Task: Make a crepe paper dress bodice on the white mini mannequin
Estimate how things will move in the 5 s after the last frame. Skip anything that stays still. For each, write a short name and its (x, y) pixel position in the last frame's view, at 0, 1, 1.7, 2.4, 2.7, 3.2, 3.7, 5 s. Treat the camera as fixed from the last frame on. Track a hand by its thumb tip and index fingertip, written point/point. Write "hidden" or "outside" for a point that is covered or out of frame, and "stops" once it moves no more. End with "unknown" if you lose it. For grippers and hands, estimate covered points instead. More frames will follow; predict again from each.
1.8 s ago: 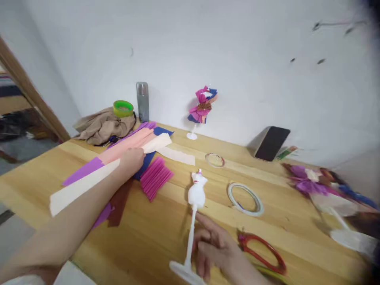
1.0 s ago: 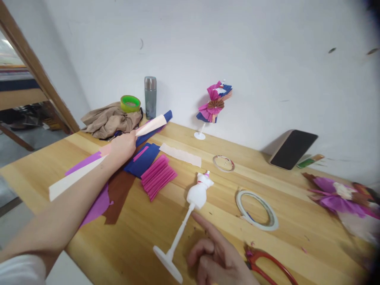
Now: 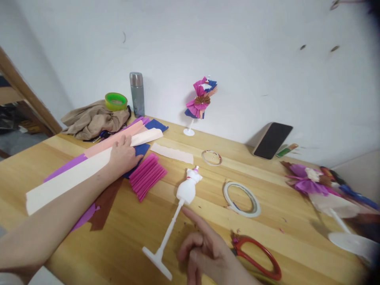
folded blue crepe paper piece: (137, 158) hidden (222, 154) (206, 169) (203, 172) (161, 127) (197, 153) (293, 147)
small pink crepe paper strip: hidden hidden (216, 173) (215, 178) (216, 169) (154, 148) hidden (158, 143)
left hand: (141, 154)/(133, 151) (232, 156)/(223, 155) (204, 144)/(210, 151) (215, 169)/(216, 166) (218, 176)/(218, 170) (163, 128)/(160, 125) (208, 146)/(206, 146) (185, 209)/(171, 212)
right hand: (186, 257)/(180, 206) (223, 161)/(210, 148) (220, 147)/(220, 151) (221, 144)/(223, 154) (232, 141)/(232, 145) (222, 149)/(224, 143) (206, 154)/(205, 155) (244, 158)/(239, 149)

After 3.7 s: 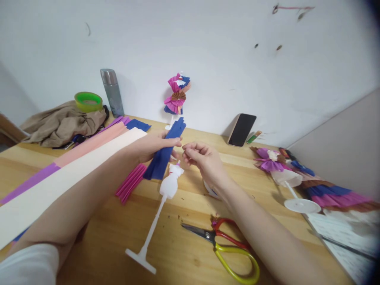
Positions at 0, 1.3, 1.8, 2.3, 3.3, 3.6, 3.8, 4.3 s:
white mini mannequin on stand: (164, 199) (164, 200) (150, 196) (156, 187) stops
folded blue crepe paper piece: (166, 150) (223, 131) (217, 135) (171, 108) (180, 159) (184, 156) (186, 154) (191, 149)
left hand: (183, 141)/(182, 142) (168, 205)/(154, 210) (168, 178)/(158, 184) (186, 115)/(193, 115) (200, 158)/(197, 149) (195, 140)/(199, 148) (189, 138)/(199, 148) (198, 151)/(198, 145)
right hand: (181, 149)/(182, 150) (206, 150)/(205, 142) (200, 155)/(200, 147) unknown

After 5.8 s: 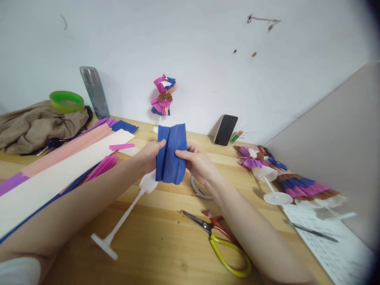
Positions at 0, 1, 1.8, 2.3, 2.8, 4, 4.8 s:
folded blue crepe paper piece: (172, 154) (177, 156) (175, 151) (178, 151) (175, 153) (174, 162) (176, 170)
left hand: (168, 140)/(175, 146) (176, 147)/(175, 147) (175, 142)/(172, 144) (169, 137)/(170, 141) (179, 146)/(177, 148) (176, 148)/(177, 144) (180, 147)/(186, 154)
right hand: (173, 153)/(174, 151) (174, 151)/(174, 144) (177, 149)/(181, 147) (174, 151)/(175, 137) (175, 148)/(176, 134) (177, 149)/(178, 142) (178, 147)/(176, 138)

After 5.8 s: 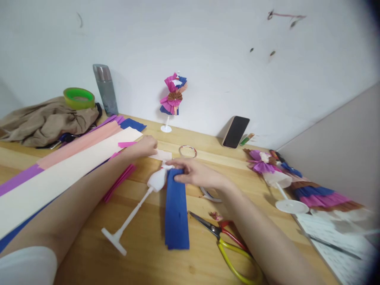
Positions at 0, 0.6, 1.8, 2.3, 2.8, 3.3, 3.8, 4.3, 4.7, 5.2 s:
white mini mannequin on stand: (150, 190) (150, 190) (150, 186) (165, 176) (176, 165) (172, 157) (170, 152) (175, 159) (177, 168) (173, 155)
folded blue crepe paper piece: (176, 209) (179, 225) stops
short cream crepe paper strip: (159, 154) (173, 157) (172, 168) (181, 162) (197, 143) (205, 138) (203, 134) (206, 134) (209, 136) (206, 129)
left hand: (153, 151)/(154, 151) (172, 149)/(169, 150) (170, 161)/(160, 166) (171, 159)/(170, 153) (188, 150)/(181, 123) (191, 149)/(183, 113) (190, 146)/(182, 113) (193, 147)/(190, 117) (196, 153)/(201, 126) (190, 140)/(185, 111)
right hand: (175, 178)/(164, 167) (178, 156)/(177, 136) (174, 171)/(175, 173) (176, 155)/(182, 160) (199, 139)/(201, 147) (205, 136)/(209, 144) (205, 135)/(207, 144) (206, 136)/(208, 140) (201, 140)/(202, 140) (209, 134)/(210, 140)

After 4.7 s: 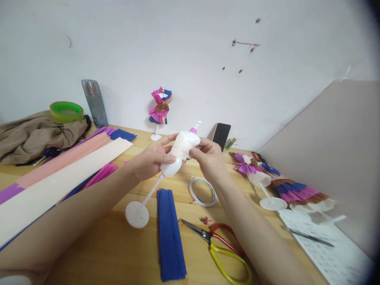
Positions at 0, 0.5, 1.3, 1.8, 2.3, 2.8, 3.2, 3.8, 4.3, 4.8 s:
white mini mannequin on stand: (163, 176) (159, 163) (157, 142) (171, 162) (163, 172) (157, 160) (155, 158) stops
short cream crepe paper strip: (183, 146) (182, 140) (196, 157) (189, 166) (177, 138) (181, 143) (184, 145) (173, 161) (186, 151) (187, 147)
left hand: (179, 160)/(185, 135) (174, 148)/(171, 122) (177, 159)/(187, 167) (187, 164)/(196, 139) (183, 156)/(186, 136) (179, 154)/(178, 127) (171, 149)/(175, 122) (175, 155)/(179, 139) (174, 154)/(179, 134) (172, 153)/(179, 131)
right hand: (185, 148)/(187, 148) (192, 143)/(194, 148) (204, 154)/(202, 142) (203, 146)/(206, 144) (198, 142)/(198, 142) (208, 134)/(191, 151) (193, 152)/(196, 158) (171, 174)/(182, 180) (193, 157)/(201, 165) (195, 152)/(201, 160)

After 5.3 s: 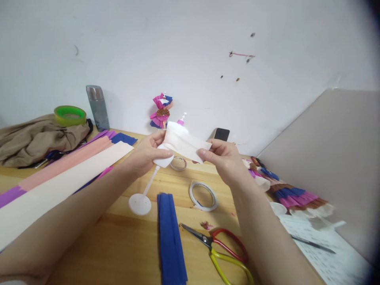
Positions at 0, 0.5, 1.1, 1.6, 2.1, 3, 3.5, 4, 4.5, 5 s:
white mini mannequin on stand: (159, 166) (161, 171) (156, 162) (159, 164) (152, 150) (165, 167) (164, 167) (170, 176) (180, 192) (175, 188)
short cream crepe paper strip: (186, 144) (181, 143) (184, 140) (183, 140) (182, 139) (182, 140) (188, 143) (184, 146) (192, 157) (192, 157)
left hand: (177, 155)/(180, 132) (179, 158)/(183, 134) (173, 151)/(169, 126) (177, 151)/(172, 127) (164, 145)/(165, 121) (182, 154)/(174, 128) (182, 155)/(177, 132) (188, 161)/(187, 139) (204, 177)/(198, 144) (201, 176)/(192, 140)
right hand: (195, 150)/(200, 155) (191, 150)/(194, 154) (203, 143)/(205, 153) (200, 140)/(205, 152) (203, 140)/(207, 146) (206, 139)/(206, 150) (214, 139)/(211, 149) (202, 140)/(201, 150) (196, 148)/(196, 152) (191, 150)/(191, 154)

